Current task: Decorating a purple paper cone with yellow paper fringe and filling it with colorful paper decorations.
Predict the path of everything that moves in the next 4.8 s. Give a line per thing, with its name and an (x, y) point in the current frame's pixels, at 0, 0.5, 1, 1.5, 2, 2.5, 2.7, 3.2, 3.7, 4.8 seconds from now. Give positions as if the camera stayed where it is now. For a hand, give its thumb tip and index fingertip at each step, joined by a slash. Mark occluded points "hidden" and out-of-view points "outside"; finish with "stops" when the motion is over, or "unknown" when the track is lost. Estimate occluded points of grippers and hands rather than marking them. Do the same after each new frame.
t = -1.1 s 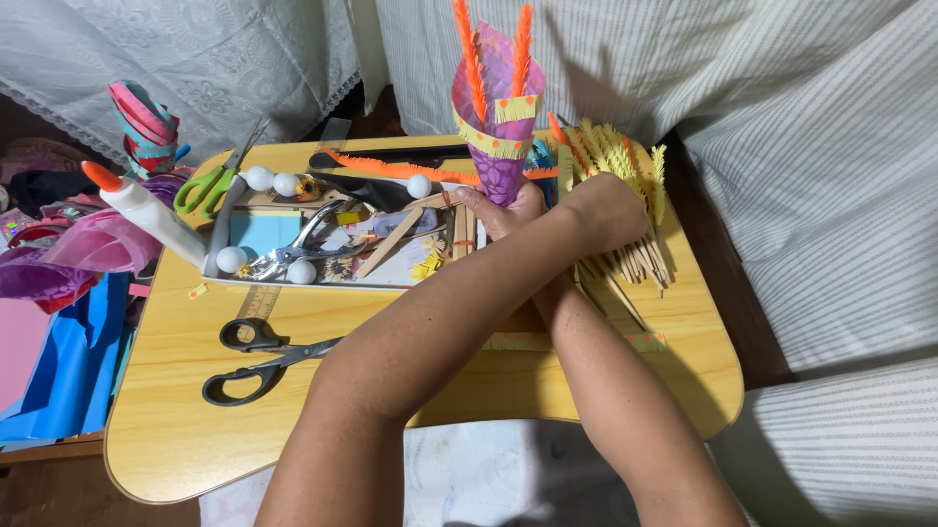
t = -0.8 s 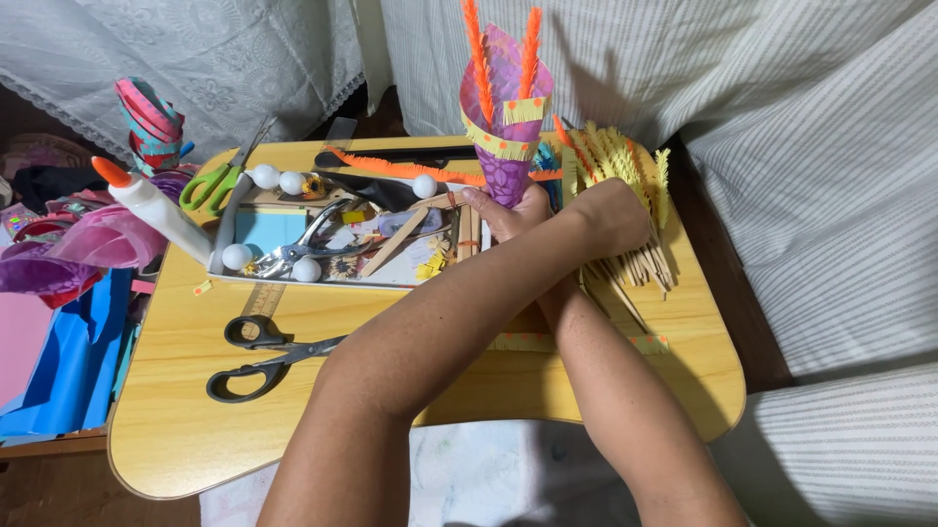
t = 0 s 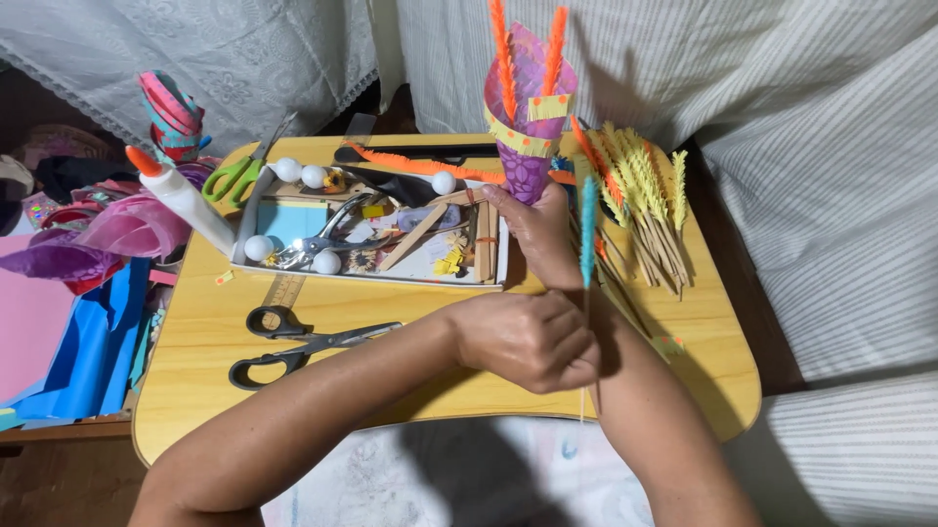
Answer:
purple paper cone with yellow fringe: (528, 132) (531, 133) (540, 135) (540, 141) (542, 137) (447, 186) (427, 206) (422, 223) (417, 229) (417, 233)
teal fringed paper stick: (588, 256) (648, 254) (510, 28) (530, 24) (537, 58) (414, 89) (386, 118) (331, 153) (336, 146) (318, 119)
orange fringed paper stick: (503, 62) (507, 62) (520, 93) (511, 7) (515, 59) (389, 96) (363, 124) (358, 163) (355, 167) (343, 159)
orange fringed paper stick: (554, 54) (558, 56) (570, 53) (568, 53) (574, 53) (456, 98) (427, 121) (415, 145) (406, 153) (404, 158)
left hand: (581, 352)/(573, 349) (580, 304)/(580, 302) (505, 32)/(501, 24) (513, 78)/(513, 84) outside/(473, 8) outside (293, 21)/outside (312, 101)/(307, 95) (314, 86)/(310, 76) (277, 37)/(278, 23)
right hand: (488, 188)/(508, 204) (487, 190)/(507, 197) (499, 193)/(515, 205) (491, 191)/(509, 203) (487, 187)/(511, 207) (410, 261)/(427, 259) (399, 278)/(415, 274) (397, 293)/(412, 290) (392, 295)/(405, 291) (390, 293)/(395, 288)

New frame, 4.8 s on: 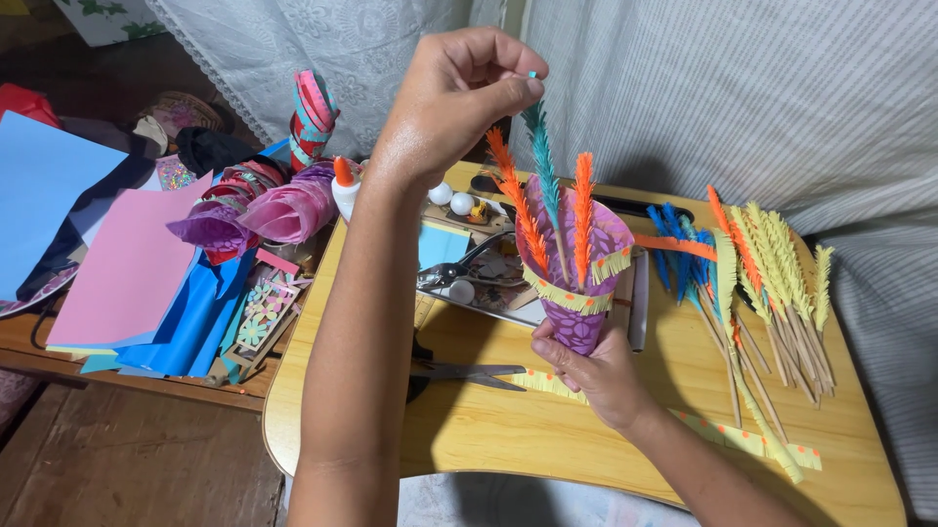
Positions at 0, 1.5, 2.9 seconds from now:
teal fringed paper stick: (545, 173) (540, 170) (556, 149)
orange fringed paper stick: (517, 202) (515, 198) (530, 164)
orange fringed paper stick: (582, 214) (574, 204) (592, 189)
left hand: (535, 90)/(540, 77) (533, 86)/(534, 69) (509, 90)/(511, 78)
right hand: (540, 346)/(542, 341) (565, 342)/(535, 319) (574, 330)/(550, 312)

